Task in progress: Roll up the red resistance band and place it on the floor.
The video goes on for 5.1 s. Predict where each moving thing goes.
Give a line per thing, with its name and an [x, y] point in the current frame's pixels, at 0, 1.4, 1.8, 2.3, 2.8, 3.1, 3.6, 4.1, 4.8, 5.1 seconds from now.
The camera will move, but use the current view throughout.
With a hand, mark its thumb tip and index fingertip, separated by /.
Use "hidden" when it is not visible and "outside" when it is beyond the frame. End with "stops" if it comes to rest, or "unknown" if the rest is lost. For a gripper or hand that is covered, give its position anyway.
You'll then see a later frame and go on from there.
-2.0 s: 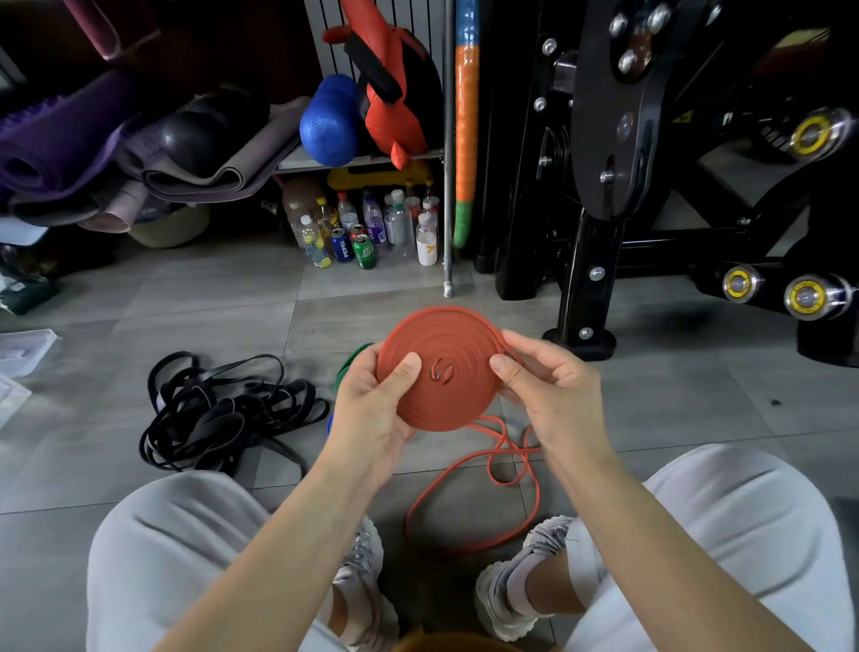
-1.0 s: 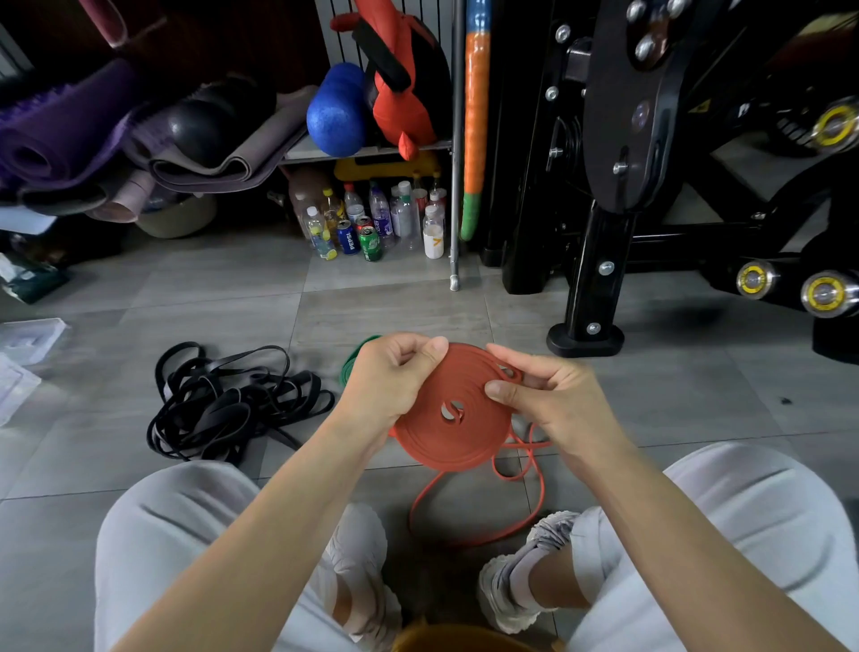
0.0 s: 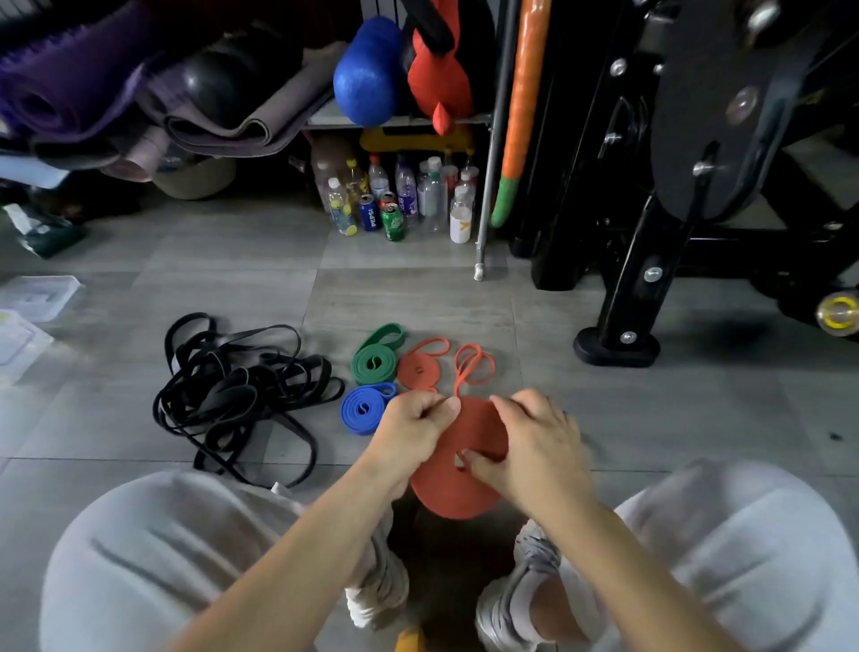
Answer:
red resistance band: [460, 458] [438, 307] [432, 324] [444, 328] stops
red resistance band: [471, 367] [471, 367] [471, 367] [471, 367] [472, 374] [489, 372] [539, 372] [561, 407] [543, 344] [535, 364]
left hand: [462, 397]/[452, 422] [434, 383]/[432, 363] [433, 377]/[433, 355] [434, 370]/[435, 346] [431, 368]/[437, 345] [471, 356]/[466, 356] [510, 300]/[518, 292] [506, 309]/[511, 262] [509, 333]/[516, 320] [508, 366]/[516, 347]
right hand: [459, 473]/[494, 416] [446, 318]/[469, 310] [439, 338]/[465, 325] [469, 336]/[475, 336] [474, 351]/[482, 353] [481, 358]/[488, 351] [519, 337]/[523, 333] [557, 321]/[548, 299] [534, 368]/[531, 341] [528, 371]/[521, 366]

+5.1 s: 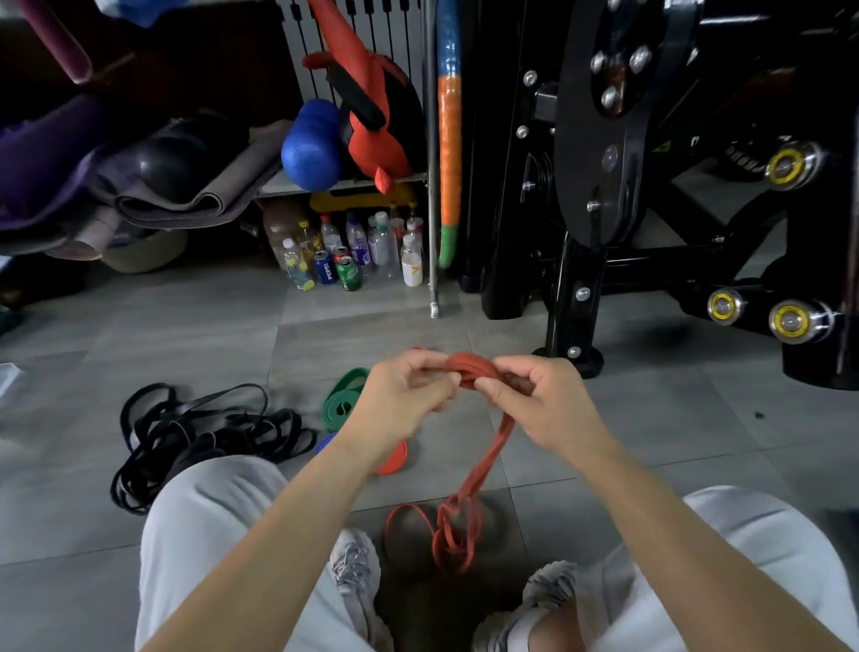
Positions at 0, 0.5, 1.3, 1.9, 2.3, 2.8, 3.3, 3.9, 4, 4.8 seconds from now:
red resistance band: [472, 368] [472, 396] [481, 413] [483, 402] [478, 406] [479, 389] [480, 405] [480, 385] [480, 395] [474, 365]
left hand: [459, 379]/[463, 363] [467, 394]/[467, 380] [492, 442]/[482, 385] [490, 408]/[496, 393] [485, 419]/[498, 384] [470, 388]/[478, 370] [486, 407]/[488, 391] [473, 386]/[474, 369] [471, 397]/[475, 370] [463, 371]/[463, 346]
right hand: [475, 381]/[468, 378] [473, 397]/[470, 392] [480, 414]/[476, 407] [474, 422]/[481, 407] [473, 422]/[474, 414] [484, 415]/[481, 394] [480, 414]/[473, 405] [484, 401]/[481, 381] [484, 405]/[476, 393] [478, 381]/[476, 364]

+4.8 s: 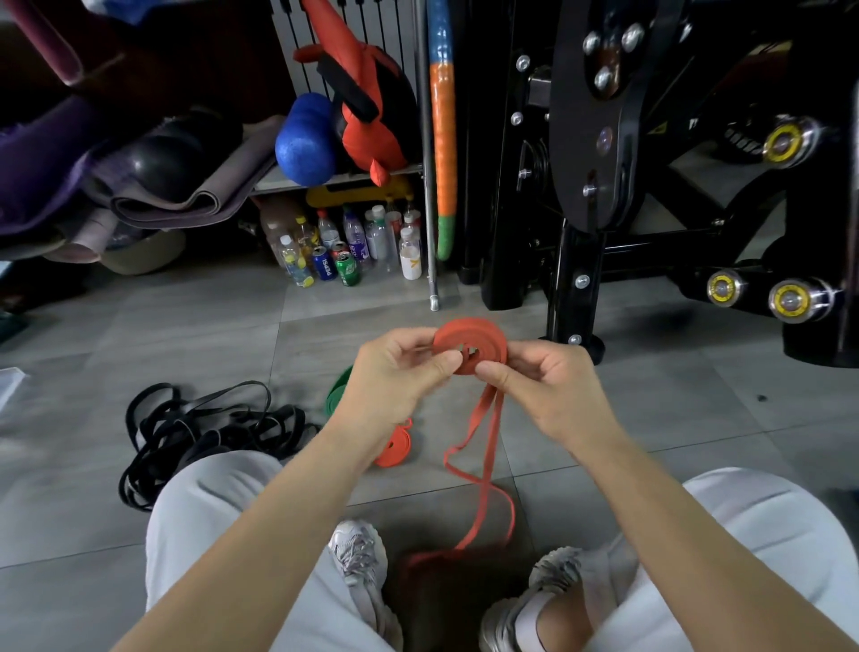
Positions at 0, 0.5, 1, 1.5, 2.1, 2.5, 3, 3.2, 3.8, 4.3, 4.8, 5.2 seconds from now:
red resistance band: [470, 348] [466, 355] [466, 366] [461, 340] [465, 368] [455, 346] [459, 358] [457, 371] [452, 373] [434, 338] [447, 352] [452, 340]
left hand: [461, 357]/[459, 331] [469, 350]/[480, 334] [465, 361]/[454, 332] [453, 344]/[457, 317] [469, 374]/[473, 330] [452, 349]/[458, 324] [458, 360]/[455, 335] [463, 355]/[470, 345] [456, 371]/[463, 354] [419, 333]/[424, 311] [453, 347]/[459, 334] [444, 332]/[450, 320]
right hand: [476, 366]/[473, 349] [474, 370]/[472, 349] [480, 381]/[472, 364] [479, 365]/[481, 347] [479, 378]/[467, 368] [480, 367]/[475, 340] [474, 365]/[467, 349] [464, 375]/[458, 357] [466, 385]/[462, 362] [464, 374]/[466, 347] [462, 362]/[456, 344] [479, 355]/[480, 327]

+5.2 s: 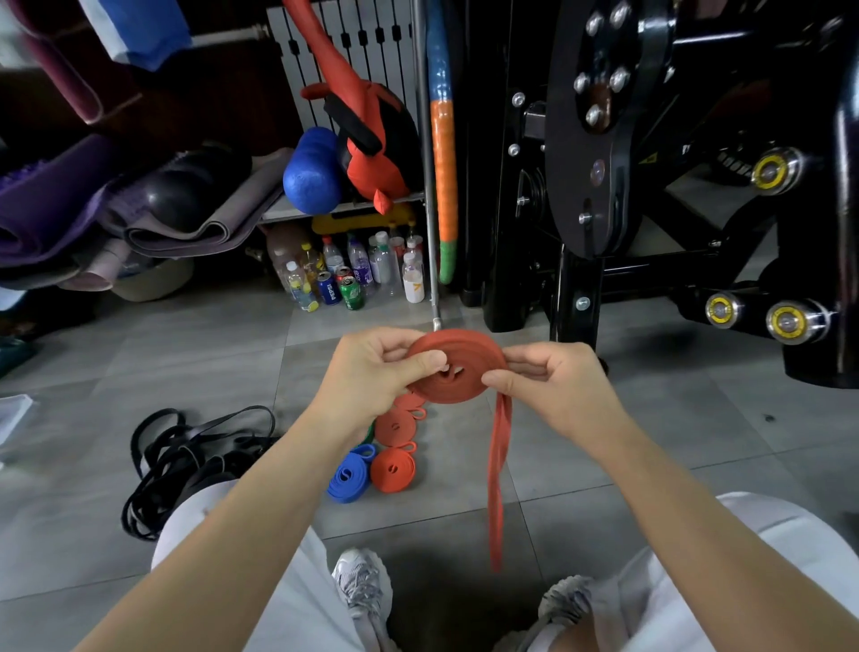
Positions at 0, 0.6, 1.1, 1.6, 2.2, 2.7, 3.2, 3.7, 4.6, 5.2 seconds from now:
red resistance band: [454, 367] [466, 410] [467, 352] [469, 395] [424, 377] [322, 350] [276, 351] [259, 350] [431, 425] [455, 418]
left hand: [446, 360]/[451, 348] [477, 395]/[482, 373] [446, 342]/[450, 322] [480, 380]/[484, 367] [423, 357]/[429, 341] [309, 326]/[315, 313] [268, 328]/[269, 313] [248, 326]/[252, 311] [433, 409]/[440, 396] [438, 400]/[445, 379]
right hand: [481, 381]/[481, 354] [478, 410]/[471, 390] [496, 382]/[495, 358] [478, 400]/[470, 383] [505, 450]/[508, 449] [528, 513]/[536, 524] [572, 497]/[566, 492] [595, 461]/[603, 473] [441, 429]/[435, 411] [485, 429]/[481, 409]

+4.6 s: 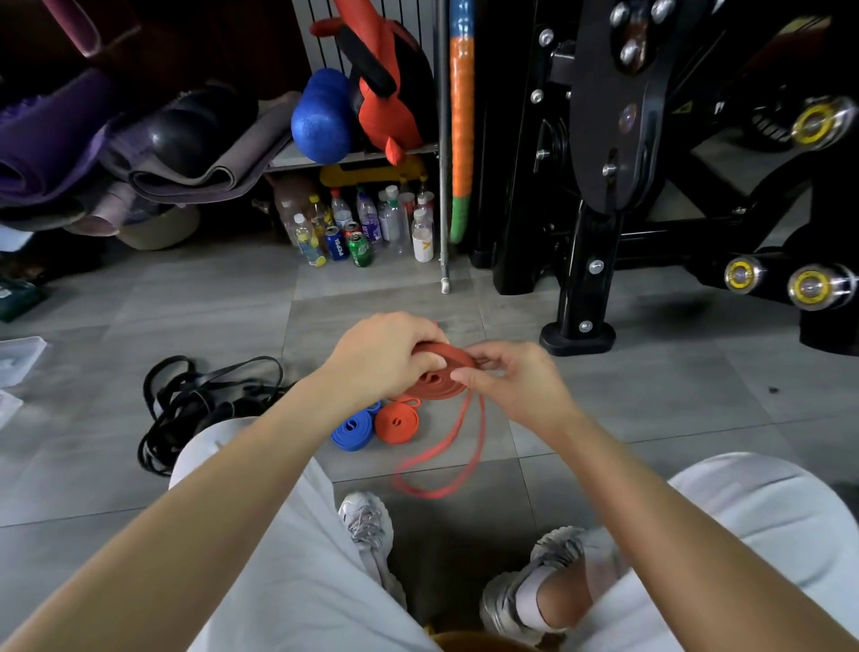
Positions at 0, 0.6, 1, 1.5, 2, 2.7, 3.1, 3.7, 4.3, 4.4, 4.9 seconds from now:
red resistance band: [440, 371] [465, 363] [454, 398] [466, 367] [457, 368] [457, 366] [453, 346] [456, 374] [451, 355] [456, 374] [446, 350]
left hand: [443, 355]/[450, 343] [449, 345]/[457, 325] [458, 378]/[462, 360] [450, 352]/[459, 340] [460, 352]/[467, 332] [455, 355]/[464, 341] [436, 334]/[441, 311] [451, 357]/[459, 340] [442, 350]/[443, 326] [454, 372]/[463, 327] [438, 334]/[440, 310]
right hand: [450, 375]/[445, 357] [494, 375]/[492, 356] [465, 398]/[458, 381] [491, 387]/[489, 369] [472, 384]/[472, 376] [477, 384]/[479, 369] [489, 362]/[490, 341] [463, 368]/[464, 348] [480, 362]/[479, 343] [469, 372]/[470, 358] [476, 359]/[475, 330]

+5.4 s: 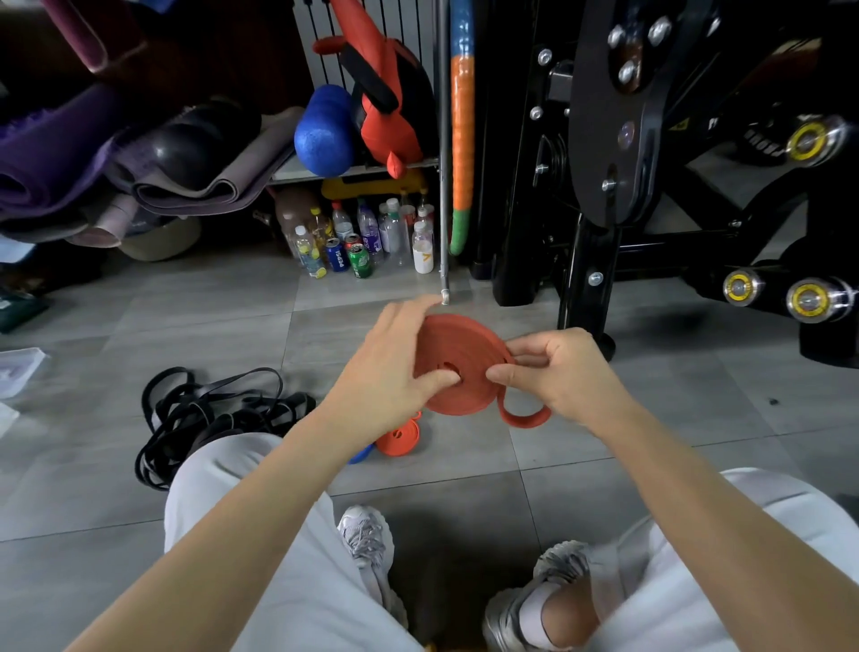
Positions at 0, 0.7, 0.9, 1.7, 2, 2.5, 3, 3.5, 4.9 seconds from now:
red resistance band: [458, 366] [448, 354] [445, 358] [453, 341] [427, 258] [441, 337] [461, 341] [456, 325] [425, 318]
left hand: [457, 370]/[446, 298] [437, 341]/[447, 288] [433, 344]/[442, 289] [441, 332]/[429, 297] [417, 252]/[409, 232] [434, 341]/[434, 334] [436, 357]/[412, 329] [436, 365]/[427, 340] [341, 411]/[328, 397]
right hand: [485, 376]/[481, 356] [500, 337]/[496, 337] [527, 317]/[526, 300] [456, 348]/[487, 306] [423, 258]/[454, 228] [443, 350]/[464, 343] [462, 343]/[482, 341] [456, 324]/[479, 319] [383, 369]/[391, 360]

